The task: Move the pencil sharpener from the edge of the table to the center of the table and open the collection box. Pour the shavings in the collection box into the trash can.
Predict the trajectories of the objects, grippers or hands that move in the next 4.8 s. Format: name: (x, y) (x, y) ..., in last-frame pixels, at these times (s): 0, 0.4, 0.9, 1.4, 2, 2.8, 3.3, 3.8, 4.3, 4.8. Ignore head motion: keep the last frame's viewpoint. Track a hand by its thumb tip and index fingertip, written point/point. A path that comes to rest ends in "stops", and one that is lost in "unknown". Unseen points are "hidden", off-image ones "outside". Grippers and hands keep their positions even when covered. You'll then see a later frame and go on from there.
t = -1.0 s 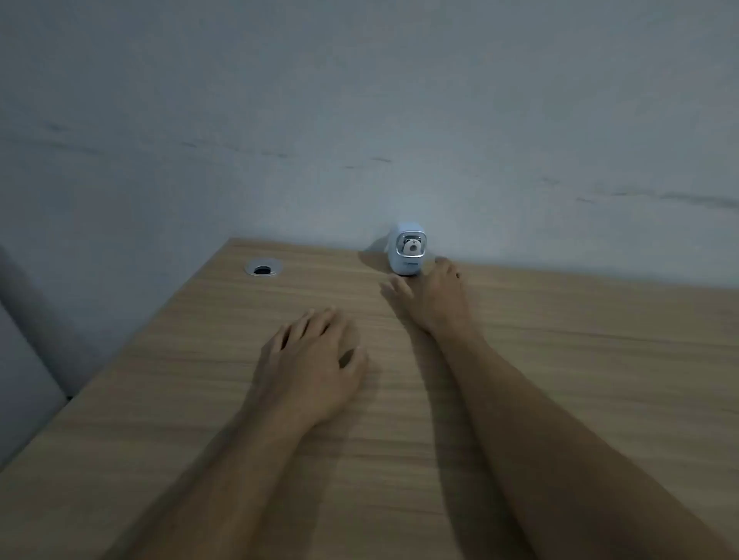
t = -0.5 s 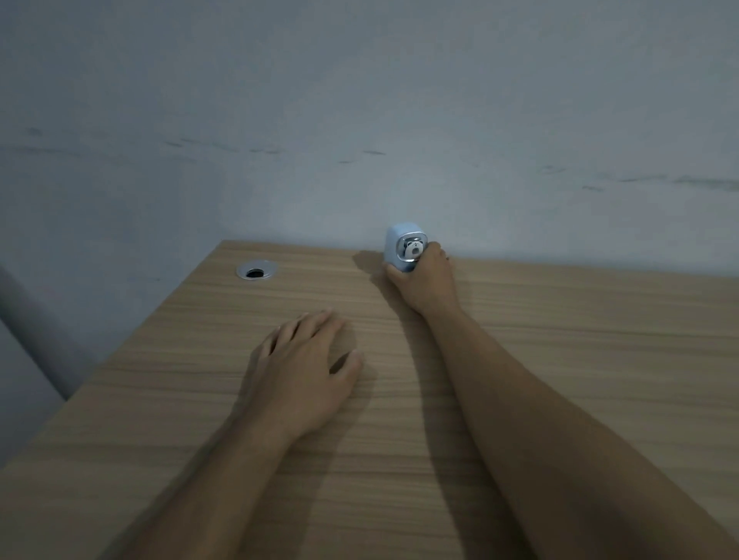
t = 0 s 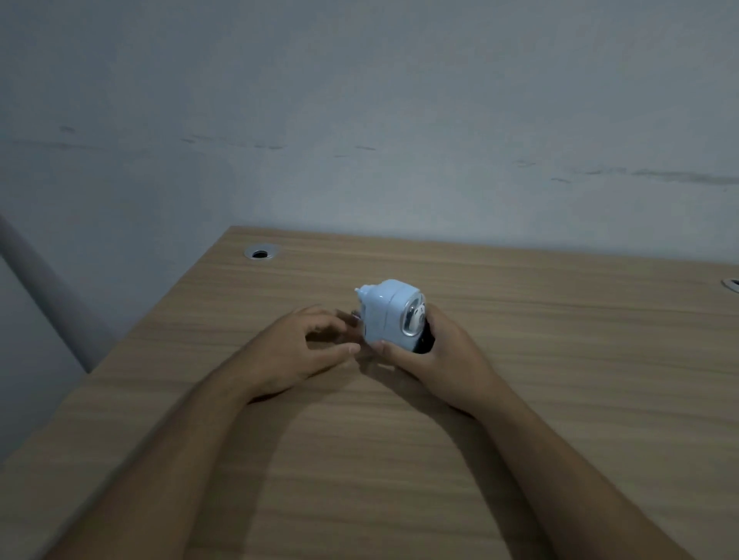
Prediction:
light blue pencil sharpener: (391, 314) (389, 347) (396, 352) stops
light blue shavings collection box: hidden hidden (347, 362) (305, 399) (231, 505) outside outside outside outside outside
left hand: (354, 351)/(357, 340) (356, 385)/(371, 341) (331, 384)/(344, 345) (277, 436)/(282, 381) outside/(201, 481) outside outside outside outside outside
right hand: (377, 347)/(392, 313) (384, 390)/(384, 323) (392, 395)/(386, 327) (390, 404)/(387, 334) (378, 548)/(407, 439) outside outside outside outside outside

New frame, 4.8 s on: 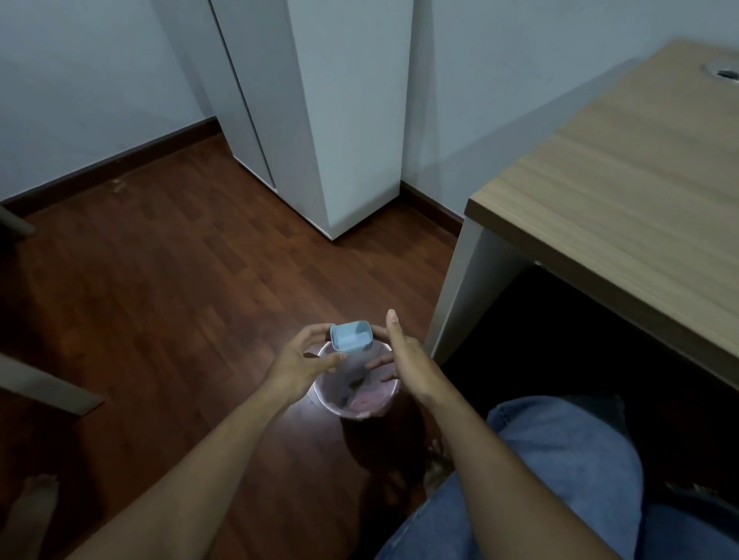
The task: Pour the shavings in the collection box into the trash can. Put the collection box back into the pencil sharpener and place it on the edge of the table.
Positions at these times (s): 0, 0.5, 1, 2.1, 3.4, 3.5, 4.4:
light blue shavings collection box: (351, 336) (346, 217) (558, 119) outside hidden hidden hidden
left hand: (341, 364)/(334, 337) (337, 250)/(328, 204) (527, 160)/(532, 109) outside outside outside outside
right hand: (392, 305)/(363, 321) (366, 227)/(367, 194) (690, 97)/(648, 71) outside outside outside outside

